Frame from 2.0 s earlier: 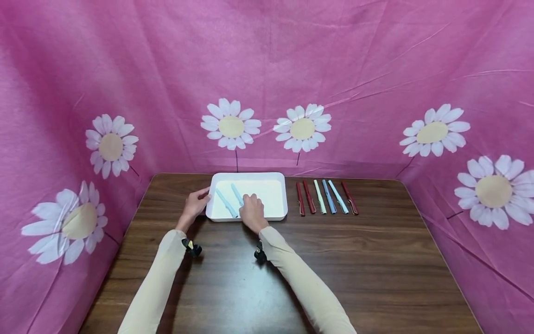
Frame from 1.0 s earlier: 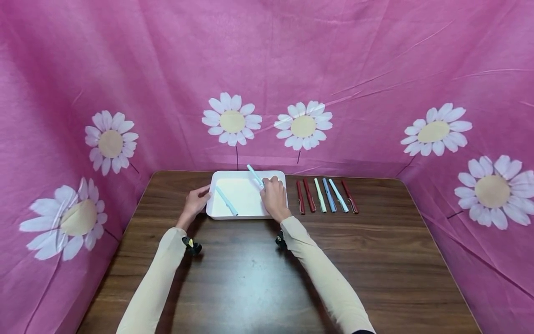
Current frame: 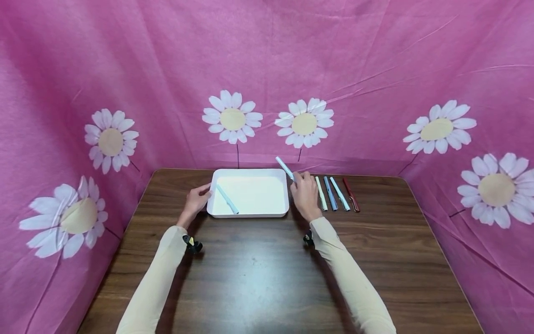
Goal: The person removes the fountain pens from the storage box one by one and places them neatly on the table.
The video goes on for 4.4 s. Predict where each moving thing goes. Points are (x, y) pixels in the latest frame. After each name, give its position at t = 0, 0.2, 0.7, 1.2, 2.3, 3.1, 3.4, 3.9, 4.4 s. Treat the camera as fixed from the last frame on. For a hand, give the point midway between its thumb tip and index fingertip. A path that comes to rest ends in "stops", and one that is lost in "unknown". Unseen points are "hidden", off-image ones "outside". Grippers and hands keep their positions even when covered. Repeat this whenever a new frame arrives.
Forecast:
light blue fountain pen: (287, 171) (299, 172) (326, 175) (352, 181) (359, 193) stops
right hand: (299, 178) (311, 179) (337, 184) (362, 189) (372, 200) (350, 182) (331, 178) (306, 179) (284, 180)

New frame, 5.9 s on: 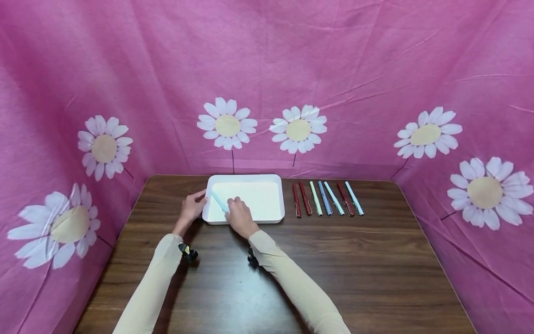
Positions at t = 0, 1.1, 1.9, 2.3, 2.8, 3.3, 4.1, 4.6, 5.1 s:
light blue fountain pen: (222, 204) (232, 198) (261, 183) (283, 176) (311, 174) (340, 181) (366, 192) (364, 197) (363, 197)
right hand: (232, 212) (245, 201) (275, 190) (296, 184) (325, 184) (353, 190) (379, 200) (375, 205) (374, 205)

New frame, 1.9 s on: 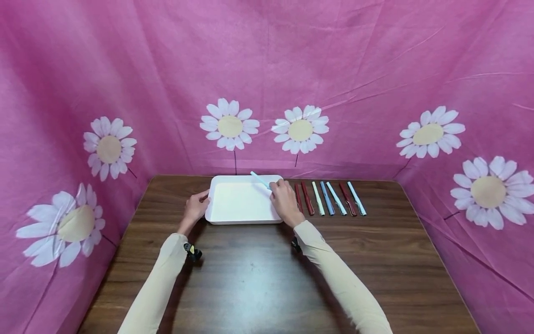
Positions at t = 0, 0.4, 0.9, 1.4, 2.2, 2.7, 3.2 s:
light blue fountain pen: (264, 183) (285, 177) (314, 174) (342, 181) (368, 192) (366, 197) (365, 197)
right hand: (278, 190) (298, 184) (327, 183) (356, 190) (381, 200) (378, 205) (376, 205)

